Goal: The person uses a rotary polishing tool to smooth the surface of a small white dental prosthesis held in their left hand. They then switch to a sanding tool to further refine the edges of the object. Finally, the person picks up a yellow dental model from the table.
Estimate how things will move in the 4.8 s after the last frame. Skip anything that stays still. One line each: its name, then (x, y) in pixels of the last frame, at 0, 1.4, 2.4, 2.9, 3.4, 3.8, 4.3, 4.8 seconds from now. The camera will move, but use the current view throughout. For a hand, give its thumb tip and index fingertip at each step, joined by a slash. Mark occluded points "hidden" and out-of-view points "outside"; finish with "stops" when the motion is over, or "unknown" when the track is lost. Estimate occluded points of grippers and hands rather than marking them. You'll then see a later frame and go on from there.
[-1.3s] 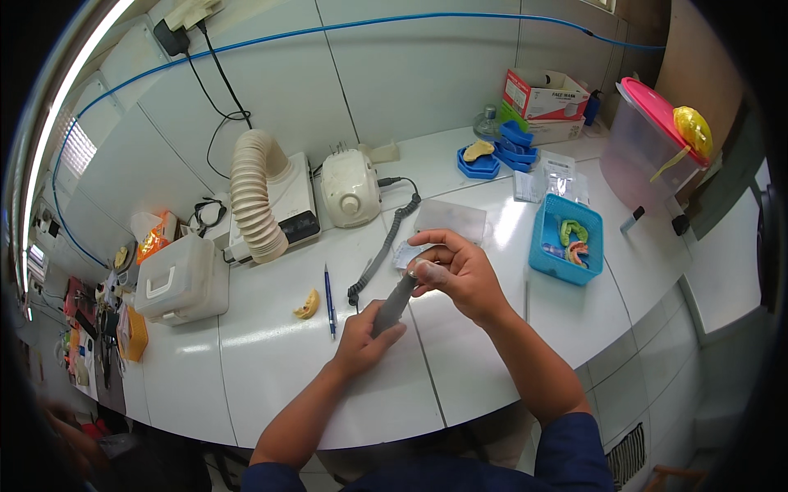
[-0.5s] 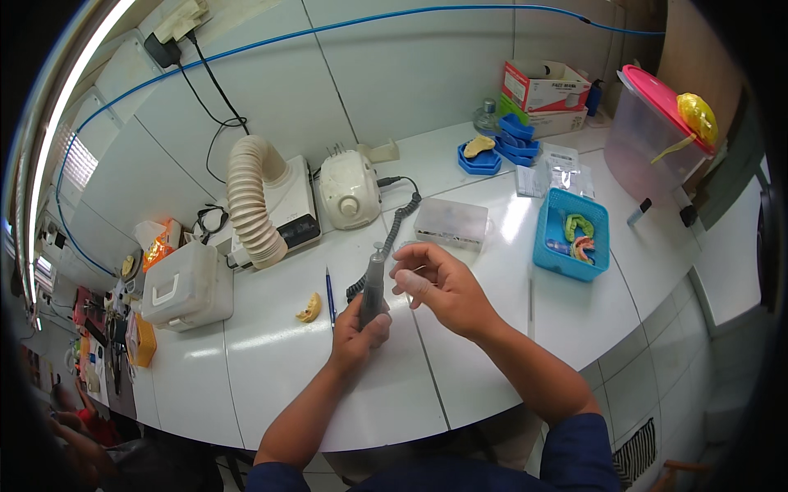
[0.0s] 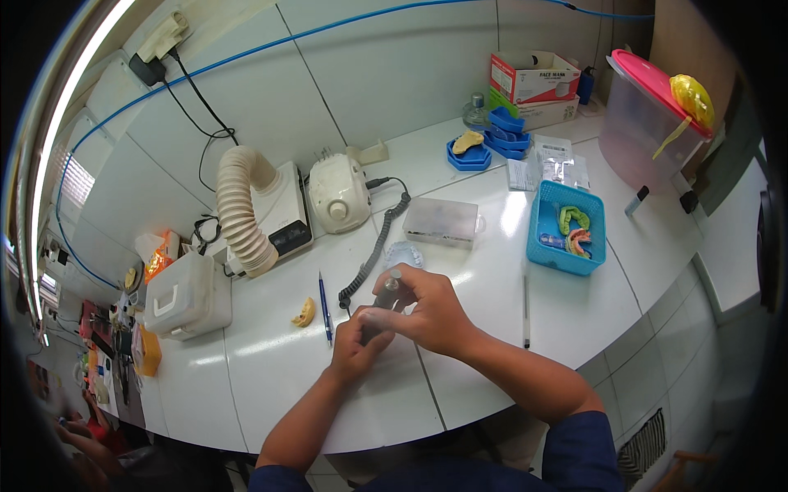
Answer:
dark gray rotary handpiece: (380, 307) (369, 307) (357, 304) (362, 300) (367, 300) (379, 309) stops
small sanding disc bit: (395, 274) (379, 269) (355, 263) (364, 262) (376, 259) (400, 267) (410, 270) (417, 279)
left hand: (389, 334)/(387, 318) (382, 332)/(381, 313) (368, 330)/(372, 312) (371, 331)/(378, 310) (377, 328)/(379, 317) (387, 331)/(381, 316) (390, 332)/(384, 315) (384, 326)/(376, 310)
right hand: (365, 314)/(386, 298) (395, 260)/(382, 272) (414, 241)/(388, 267) (399, 256)/(385, 270) (412, 243)/(398, 255) (406, 276)/(401, 262) (418, 272)/(405, 262) (427, 280)/(415, 270)

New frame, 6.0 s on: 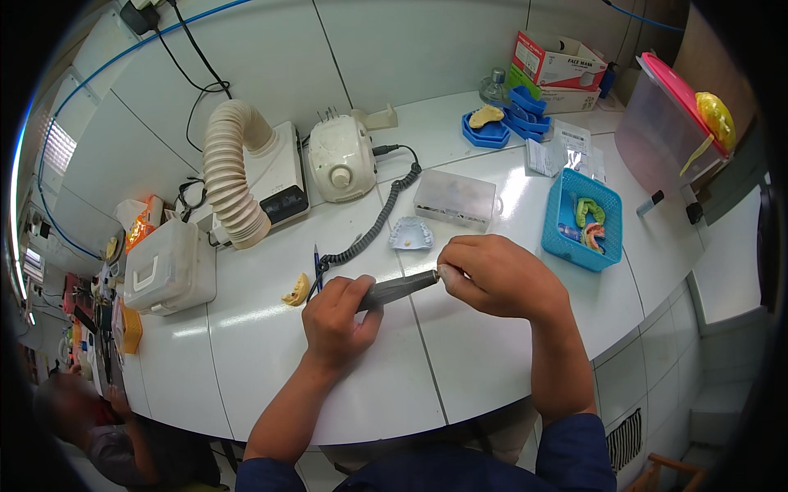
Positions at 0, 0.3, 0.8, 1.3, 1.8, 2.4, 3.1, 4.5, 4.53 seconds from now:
dark gray rotary handpiece: (394, 290) (391, 286) (394, 290) (387, 287) (383, 278) (388, 281) (390, 284) (389, 294) (388, 294)
small sanding disc bit: (440, 274) (439, 269) (438, 275) (404, 237) (421, 232) (425, 245) hidden (448, 257) (448, 257)
left hand: (370, 300)/(368, 282) (370, 299)/(368, 281) (372, 300)/(369, 282) (395, 317)/(394, 306) (386, 294)/(369, 273) (390, 298)/(374, 280) (394, 299)/(377, 283) (394, 310)/(385, 287) (395, 312)/(386, 289)
right hand: (453, 274)/(457, 274) (448, 275)/(446, 266) (442, 281)/(448, 271) (385, 305)/(365, 279) (405, 254)/(399, 240) (438, 239)/(431, 244) (433, 261)/(425, 247) (443, 245)/(431, 237) (440, 246)/(428, 238)

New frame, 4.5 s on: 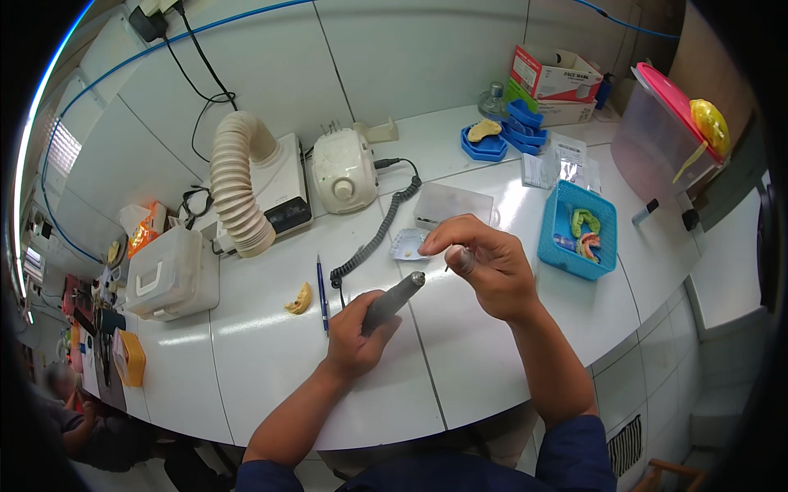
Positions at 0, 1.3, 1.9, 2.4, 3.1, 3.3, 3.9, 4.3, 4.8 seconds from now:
dark gray rotary handpiece: (389, 303) (386, 295) (395, 290) (392, 289) (389, 316) (385, 321) (391, 317) (377, 324) (375, 320)
small sanding disc bit: (447, 267) (418, 250) (417, 244) (397, 242) (343, 316) (333, 323) (341, 318) (333, 329) (331, 336)
left hand: (396, 321)/(387, 298) (396, 318)/(387, 294) (402, 320)/(393, 296) (395, 332)/(410, 309) (337, 319)/(331, 307) (324, 320)/(321, 317) (336, 310)/(329, 310) (334, 311)/(327, 322) (342, 310)/(333, 322)
right hand: (440, 256)/(428, 248) (413, 277)/(409, 245) (380, 312)/(396, 295) (389, 316)/(381, 297) (393, 335)/(388, 302) (392, 338)/(390, 309) (395, 333)/(392, 307) (388, 340)/(386, 314) (386, 334)/(384, 309)

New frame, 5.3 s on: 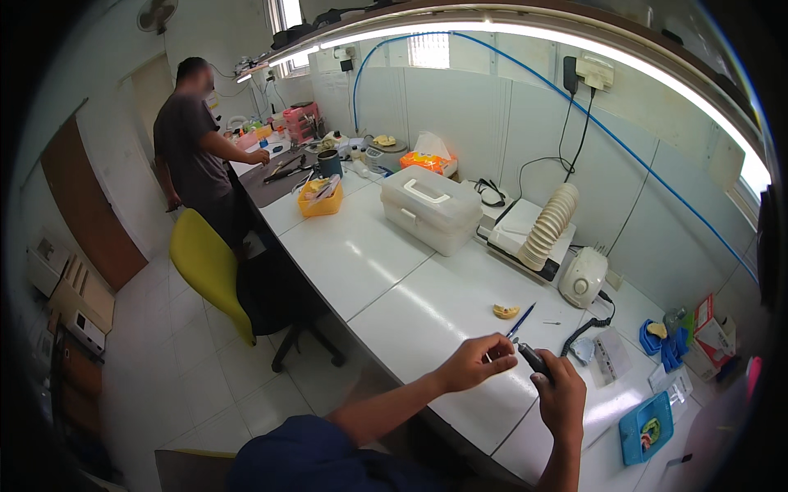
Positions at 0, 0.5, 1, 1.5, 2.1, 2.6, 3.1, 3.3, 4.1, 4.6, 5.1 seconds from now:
dark gray rotary handpiece: (536, 362) (470, 406) (477, 409) (497, 405) (501, 409) (503, 407) (504, 414) (517, 417) (554, 427) (562, 424) (565, 418)
small sanding disc bit: (515, 342) (451, 383) (463, 377) (483, 374) (489, 386) (489, 381) (489, 388) (510, 389) (599, 396) (606, 391) (592, 378)
left hand: (517, 363)/(513, 355) (472, 423)/(484, 406) (451, 399)/(466, 372) (476, 380)/(481, 373) (483, 394)/(492, 374) (483, 389)/(490, 377) (471, 360)/(468, 364) (464, 358)/(464, 362) (580, 361)/(580, 359) (586, 356)/(587, 354) (527, 343)/(527, 340)
right hand: (529, 381)/(539, 354) (469, 422)/(488, 375) (463, 422)/(482, 387) (484, 412)/(501, 400) (500, 416)/(512, 405) (497, 414)/(511, 404) (496, 422)/(512, 414) (503, 422)/(520, 411) (567, 420)/(557, 413) (571, 411)/(579, 400) (571, 403)/(586, 403)

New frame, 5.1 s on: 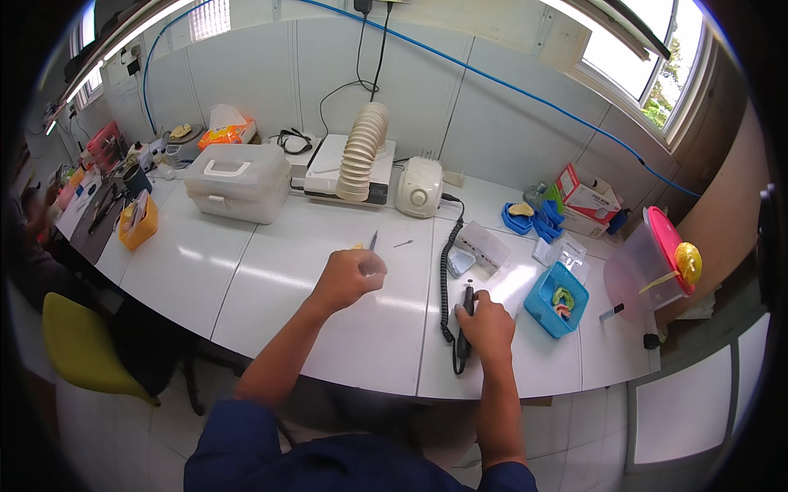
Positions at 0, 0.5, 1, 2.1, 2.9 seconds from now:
yellow dental model: (357, 246) (357, 246) (357, 246) (249, 361) (238, 434)
small white dental prosthesis: hidden (361, 326) hidden (285, 358) (244, 427)
left hand: (383, 278)/(382, 275) (359, 328)/(357, 323) (347, 275)/(342, 247) (244, 366)/(247, 356) (249, 449)/(232, 424)
right hand: (462, 310)/(478, 304) (366, 334)/(361, 322) (391, 289)/(390, 283) (285, 365)/(280, 349) (252, 440)/(244, 429)

